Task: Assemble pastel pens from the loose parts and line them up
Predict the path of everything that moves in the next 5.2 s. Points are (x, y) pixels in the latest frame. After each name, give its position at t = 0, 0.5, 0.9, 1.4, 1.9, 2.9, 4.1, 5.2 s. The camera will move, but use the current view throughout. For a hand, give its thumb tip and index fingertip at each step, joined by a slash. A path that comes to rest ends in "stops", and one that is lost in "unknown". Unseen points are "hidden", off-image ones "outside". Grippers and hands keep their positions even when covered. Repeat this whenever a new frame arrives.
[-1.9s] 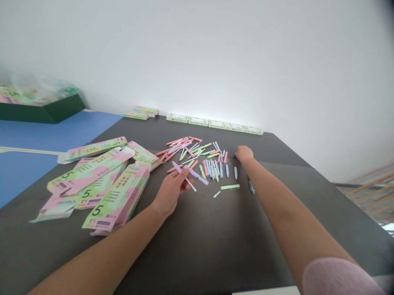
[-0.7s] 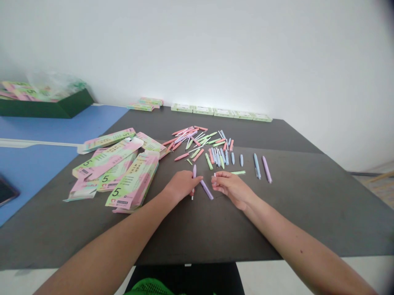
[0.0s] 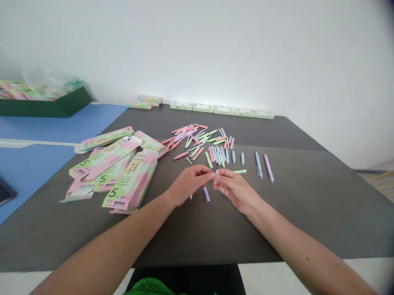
purple pen barrel with clip: (206, 193) (206, 193) (206, 193) (206, 193) (206, 193) (206, 193) (206, 193) (209, 174)
small purple clicker piece: (217, 173) (217, 174) (215, 176) (216, 174) (218, 171) (213, 174) (215, 175) (200, 163)
left hand: (216, 175)/(216, 178) (201, 162)/(204, 165) (208, 168)/(210, 170) (215, 170)/(213, 173) (214, 170)/(213, 173) (214, 169)/(217, 173) (220, 177)/(220, 176) (202, 159)/(201, 161)
right hand: (214, 178)/(215, 177) (218, 177)/(216, 176) (217, 178)/(217, 173) (217, 178)/(218, 171) (227, 170)/(221, 168) (215, 179)/(212, 176) (220, 176)/(211, 170) (215, 184)/(217, 187)

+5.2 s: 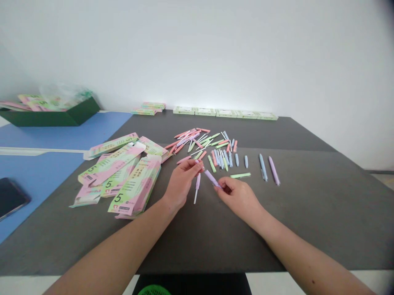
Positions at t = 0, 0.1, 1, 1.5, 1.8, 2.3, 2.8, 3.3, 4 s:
purple pen barrel with clip: (212, 179) (211, 179) (214, 176) (217, 175) (218, 174) (206, 183) (209, 177) (221, 181) (217, 177)
purple pen tip section: (198, 181) (198, 181) (198, 181) (198, 177) (199, 165) (182, 154) (195, 160) (198, 164) (201, 166)
white ink refill: (196, 197) (196, 197) (196, 197) (197, 189) (197, 184) (195, 168) hidden hidden hidden
left hand: (204, 164)/(203, 165) (204, 165)/(204, 167) (198, 164)/(202, 160) (200, 181)/(195, 183) (201, 167)/(199, 174) (185, 152)/(186, 157) (202, 163)/(202, 167) (205, 165)/(207, 170) (209, 168)/(211, 170)
right hand: (218, 188)/(221, 192) (217, 188)/(220, 192) (216, 185)/(218, 188) (215, 181)/(216, 185) (216, 181)/(216, 185) (210, 193)/(212, 197) (215, 186)/(211, 187) (218, 183)/(215, 179) (221, 179)/(215, 176)

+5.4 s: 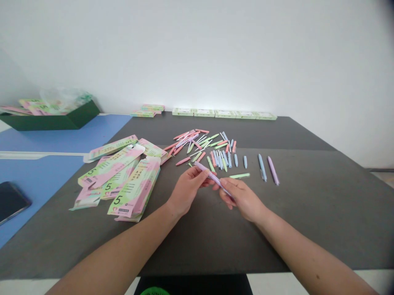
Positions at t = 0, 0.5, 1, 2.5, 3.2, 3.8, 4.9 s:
purple pen barrel with clip: (223, 188) (224, 188) (226, 190) (228, 189) (226, 190) (221, 176) (218, 172)
left hand: (212, 171)/(213, 174) (213, 173)/(214, 176) (214, 174)/(216, 176) (214, 175)/(219, 175) (216, 176)/(220, 176) (198, 166)/(203, 164) (203, 167)/(206, 166)
right hand: (219, 182)/(214, 189) (220, 182)/(215, 186) (218, 182)/(215, 188) (221, 183)/(215, 190) (221, 178)/(217, 191) (233, 179)/(218, 170) (225, 177)/(219, 178)

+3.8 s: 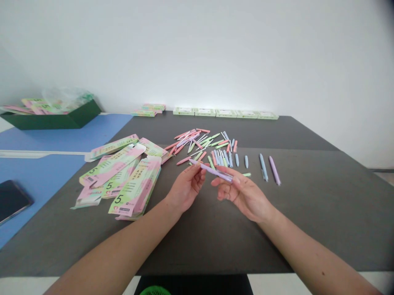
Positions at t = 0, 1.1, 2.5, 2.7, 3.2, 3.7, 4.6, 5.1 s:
purple pen barrel with clip: (222, 175) (218, 172) (211, 188) (212, 187) (224, 175) (213, 187) (215, 191) (215, 191)
purple pen tip section: (198, 165) (197, 163) (182, 159) (184, 159) (181, 156) (189, 159) (191, 160) (187, 156)
white ink refill: hidden hidden (197, 161) (199, 162) (197, 160) (206, 168) (209, 176) (218, 171)
left hand: (199, 165)/(204, 164) (204, 166)/(207, 166) (185, 159)/(187, 159) (187, 160)/(189, 159) (185, 157)/(187, 157) (195, 160)/(197, 160) (196, 162)/(197, 164) (185, 156)/(188, 155)
right hand: (234, 179)/(219, 169) (226, 177)/(220, 177) (213, 192)/(212, 192) (213, 192)/(214, 190) (221, 183)/(220, 180) (215, 191)/(217, 190) (219, 185)/(219, 192) (223, 181)/(222, 188)

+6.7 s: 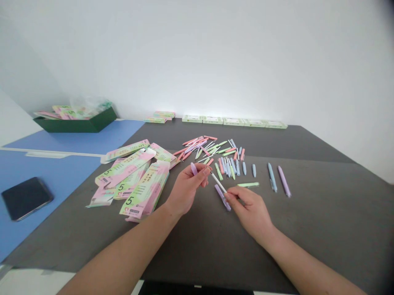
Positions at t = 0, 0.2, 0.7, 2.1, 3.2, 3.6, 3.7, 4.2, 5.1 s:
purple pen tip section: (194, 169) (193, 168) (190, 167) (211, 187) (188, 166) (192, 168) (194, 169) (194, 168) (190, 167)
white ink refill: (219, 183) (218, 182) (218, 182) (238, 174) (224, 179) (223, 180) (224, 180) (222, 180) (211, 183)
left hand: (209, 170)/(210, 171) (208, 169)/(208, 171) (201, 164)/(202, 166) (226, 189)/(228, 186) (203, 165)/(202, 168) (205, 167)/(207, 169) (208, 169)/(209, 170) (208, 170)/(210, 163) (191, 163)/(197, 159)
right hand: (227, 195)/(226, 200) (227, 194)/(225, 199) (229, 194)/(227, 198) (231, 190)/(227, 194) (237, 191)/(229, 189) (237, 191)/(229, 189) (237, 191)/(229, 189) (230, 190)/(224, 190) (223, 193)/(220, 200)

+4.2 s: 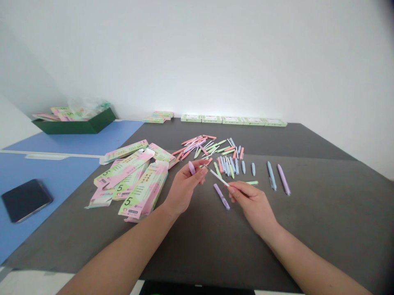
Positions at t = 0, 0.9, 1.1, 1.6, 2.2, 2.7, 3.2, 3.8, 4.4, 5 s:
purple pen barrel with clip: (222, 197) (222, 197) (222, 197) (222, 197) (226, 186) (224, 187) (222, 190) (227, 192) (226, 188) (230, 193)
purple pen tip section: (191, 168) (188, 167) (195, 170) (199, 172) (192, 169) (191, 166) (201, 171) (204, 175) (205, 177) (208, 178)
white ink refill: (220, 179) (209, 182) (211, 183) (215, 184) (209, 174) (209, 175) hidden hidden hidden hidden
left hand: (205, 170)/(208, 162) (189, 162)/(195, 158) (199, 166)/(206, 165) (206, 169)/(210, 177) (196, 164)/(200, 169) (197, 162)/(201, 168) (211, 172)/(217, 179) (215, 176)/(222, 182) (215, 177)/(224, 181) (219, 179)/(224, 189)
right hand: (229, 189)/(223, 189) (222, 192)/(218, 199) (222, 192)/(218, 198) (223, 189)/(218, 191) (230, 193)/(225, 191) (228, 194)/(223, 191) (225, 195)/(220, 191) (223, 195)/(219, 186) (226, 192)/(222, 191) (225, 196)/(221, 182)

